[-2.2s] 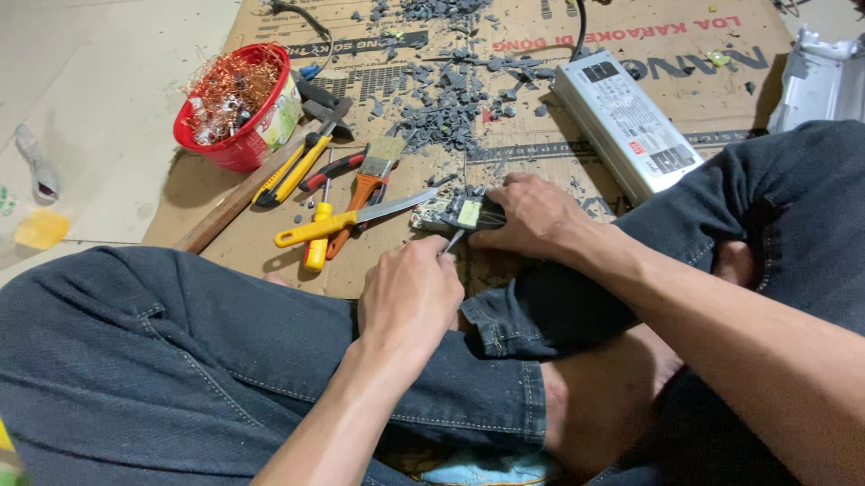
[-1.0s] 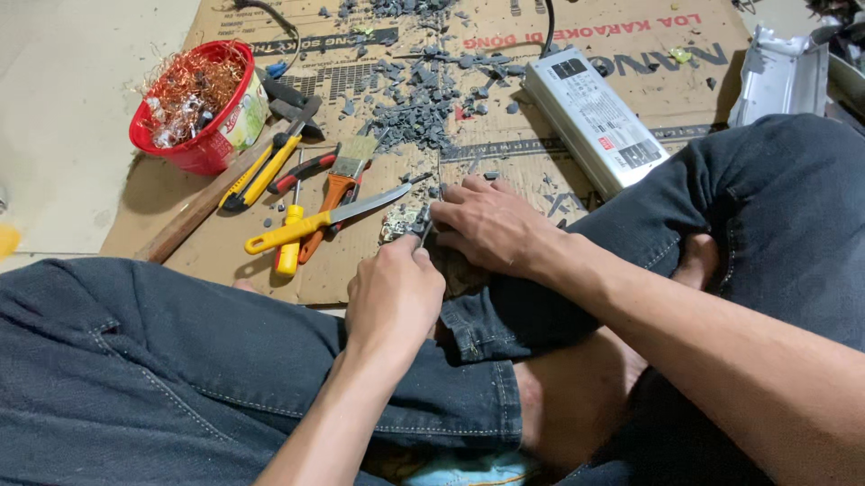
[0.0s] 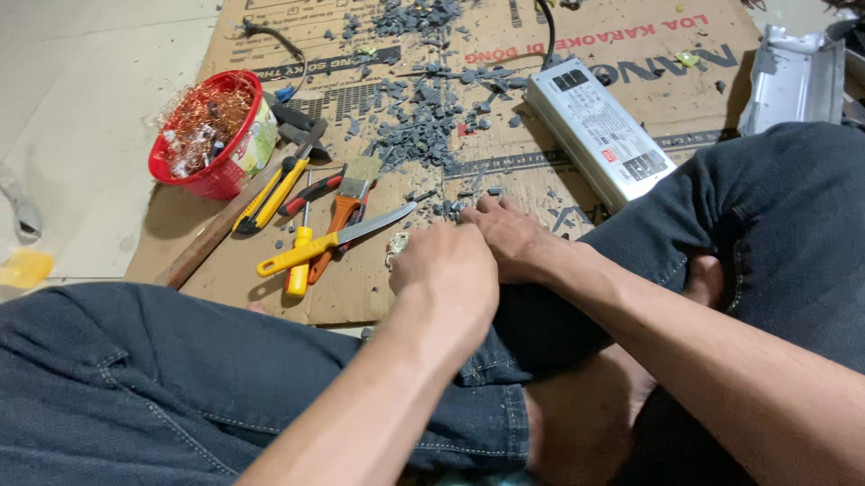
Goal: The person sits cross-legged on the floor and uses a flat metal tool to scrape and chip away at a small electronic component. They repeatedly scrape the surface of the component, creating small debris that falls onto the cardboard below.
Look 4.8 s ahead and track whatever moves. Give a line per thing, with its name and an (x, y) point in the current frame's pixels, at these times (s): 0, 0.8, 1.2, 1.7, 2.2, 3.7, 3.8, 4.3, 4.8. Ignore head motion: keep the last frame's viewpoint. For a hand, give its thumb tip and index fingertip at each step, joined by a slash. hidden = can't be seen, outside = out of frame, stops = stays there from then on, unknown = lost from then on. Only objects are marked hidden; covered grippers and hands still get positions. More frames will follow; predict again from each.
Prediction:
potted circuit board: (399, 244) (430, 253) (427, 255) (436, 249) (428, 242) (420, 256) (420, 255) (408, 253) (425, 261)
left hand: (459, 262)/(465, 270) (448, 274)/(462, 276) (442, 272)/(452, 274) (444, 293)/(450, 291) (445, 282)/(442, 267) (473, 282)/(465, 278) (451, 283)/(439, 268) (437, 272)/(448, 257) (454, 311)/(457, 286)
right hand: (463, 257)/(462, 232) (462, 242)/(460, 239) (460, 246)/(470, 234) (471, 220)/(487, 223) (469, 233)/(487, 226) (468, 245)/(469, 233) (462, 245)/(465, 231) (456, 251)/(451, 232) (474, 194)/(477, 201)

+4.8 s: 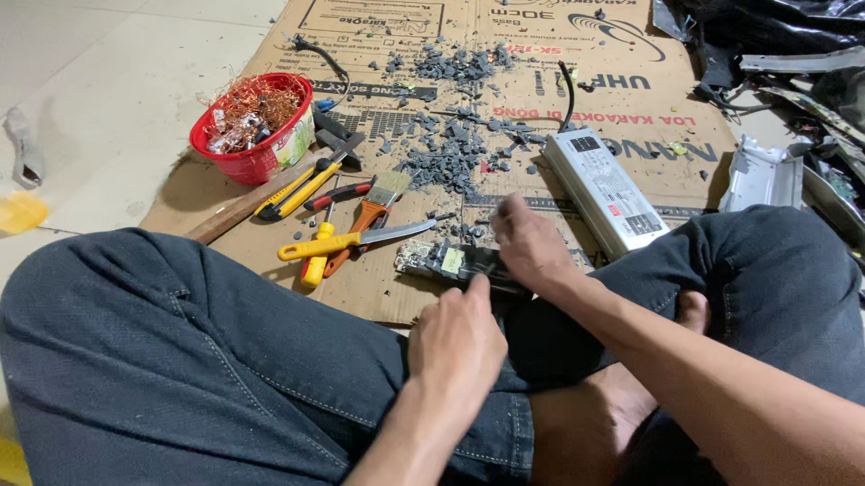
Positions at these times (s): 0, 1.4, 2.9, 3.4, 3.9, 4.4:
potted circuit board: (453, 263) (451, 251) (442, 269) (427, 273) (450, 250) (453, 247)
left hand: (474, 313)/(477, 292) (475, 280)/(479, 277) (453, 312)/(461, 307) (484, 309)/(488, 312) (463, 284)/(467, 279) (468, 288)/(471, 276)
right hand: (498, 216)/(498, 224) (483, 248)/(489, 253) (467, 260)/(470, 257) (466, 263)/(476, 262) (474, 251)/(488, 245) (476, 251)/(488, 245)

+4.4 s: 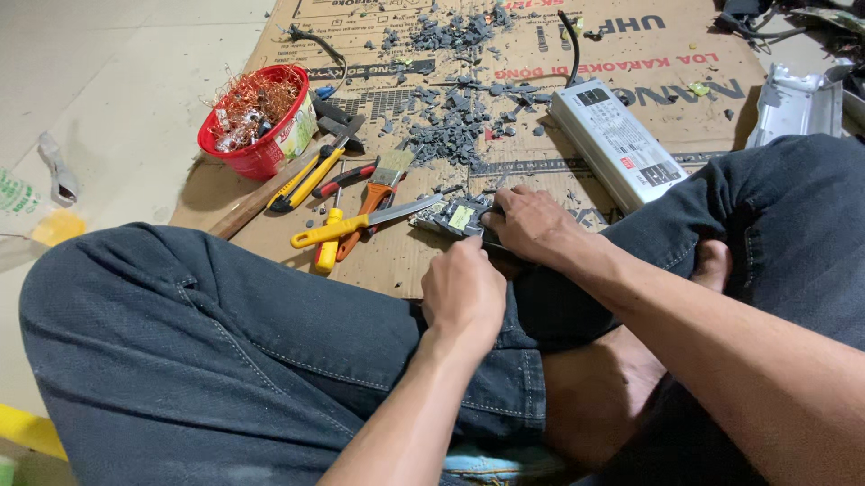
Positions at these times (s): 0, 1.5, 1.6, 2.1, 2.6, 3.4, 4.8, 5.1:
potted circuit board: (457, 217) (454, 232) (452, 234) (497, 224) (452, 232) (457, 214) (443, 244) (448, 232)
left hand: (475, 256)/(479, 245) (454, 270)/(462, 261) (448, 275)/(462, 267) (463, 237)/(466, 245) (442, 275)/(452, 282) (437, 232)/(439, 222) (485, 280)/(479, 274) (463, 265)/(453, 254)
right hand: (485, 221)/(498, 214) (478, 249)/(492, 217) (478, 251)/(489, 218) (474, 253)/(489, 222) (477, 254)/(490, 220) (458, 236)/(462, 212) (487, 258)/(484, 227) (478, 253)/(482, 219)

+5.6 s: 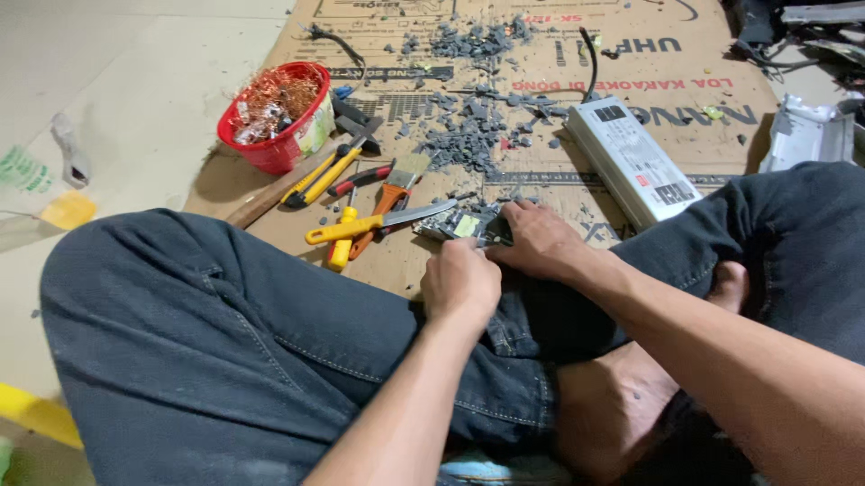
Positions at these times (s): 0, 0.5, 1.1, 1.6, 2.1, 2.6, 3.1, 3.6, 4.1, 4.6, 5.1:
potted circuit board: (465, 225) (479, 237) (478, 239) (463, 250) (480, 253) (455, 243) (452, 232) (459, 231) (453, 235) (443, 233) (467, 234)
flat metal scraping tool: (485, 246) (462, 231) (468, 234) hidden hidden hidden hidden hidden hidden (477, 228) (463, 242)
left hand: (476, 250)/(477, 246) (452, 247)/(457, 239) (457, 252)/(464, 246) (443, 268)/(452, 269) (447, 256)/(445, 256) (462, 272)/(464, 267) (468, 259)/(475, 249) (457, 266)/(465, 270) (471, 259)/(470, 261) (476, 253)/(481, 255) (463, 260)/(468, 260)
right hand: (483, 254)/(503, 221) (465, 254)/(487, 234) (475, 242)/(482, 232) (473, 237)/(475, 231) (483, 237)/(484, 227) (486, 235)/(486, 227) (489, 232)/(491, 225) (492, 230)/(493, 227) (489, 234)/(490, 226) (474, 235)/(477, 216) (475, 265)/(496, 235)

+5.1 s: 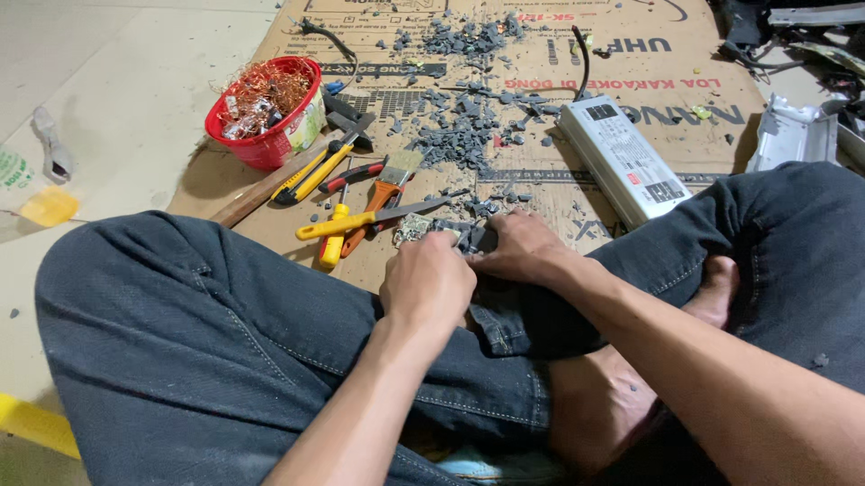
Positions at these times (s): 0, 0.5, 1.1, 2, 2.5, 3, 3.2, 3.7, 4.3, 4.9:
potted circuit board: (459, 234) (443, 233) (464, 238) (424, 226) (465, 237) (460, 233) (465, 230) (485, 257) (446, 240) (446, 241)
flat metal scraping tool: (456, 242) hidden hidden hidden hidden (447, 216) (452, 213) (455, 207) hidden hidden
left hand: (456, 260)/(461, 260) (467, 264)/(460, 266) (449, 243)/(461, 243) (452, 262)/(457, 267) (447, 248)/(457, 246) (433, 222)/(446, 221) (435, 221)/(455, 220) (445, 220)/(455, 223) (425, 256)/(430, 261) (425, 260)/(430, 260)
right hand: (468, 265)/(488, 234) (467, 275)/(486, 245) (463, 274)/(490, 249) (483, 265)/(476, 227) (460, 270)/(489, 248) (454, 242)/(485, 231) (452, 219)/(465, 220) (456, 227)/(480, 226) (444, 268)/(468, 246) (442, 262)/(473, 242)

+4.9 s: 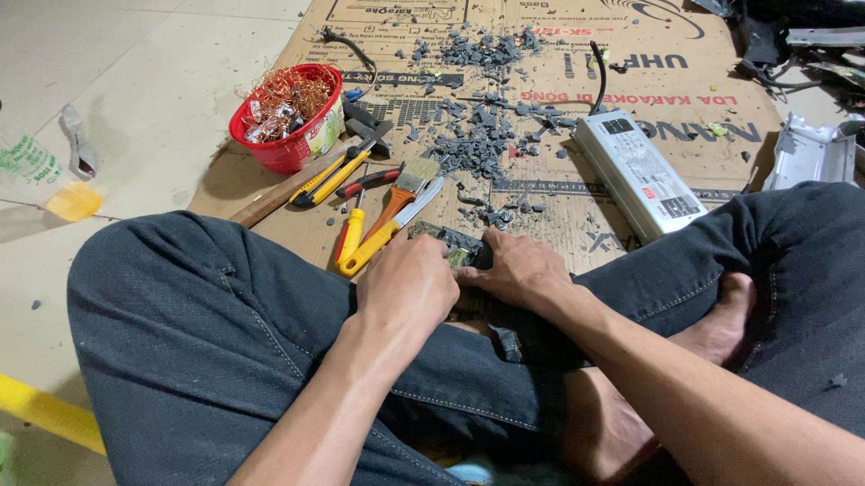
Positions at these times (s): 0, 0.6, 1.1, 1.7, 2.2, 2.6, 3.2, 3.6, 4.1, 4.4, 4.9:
potted circuit board: (459, 248) (463, 245) (476, 259) (404, 249) (461, 261) (460, 253) (451, 234) (478, 255) (466, 245) (462, 212) (459, 211)
left hand: (440, 267)/(444, 267) (446, 267)/(446, 257) (454, 246)/(453, 245) (457, 237)/(472, 243) (427, 246)/(447, 248) (428, 261)/(442, 269) (453, 265)/(449, 254) (443, 233)/(442, 242) (426, 225)/(431, 213) (459, 248)/(462, 228) (459, 251)/(463, 241)
right hand: (456, 269)/(487, 251) (462, 274)/(491, 252) (460, 284)/(486, 257) (468, 246)/(480, 262) (451, 281)/(492, 261) (464, 235)/(484, 250) (476, 255)/(493, 263) (463, 279)/(497, 270) (468, 273)/(493, 241) (476, 225)/(491, 231) (478, 224)/(488, 244)

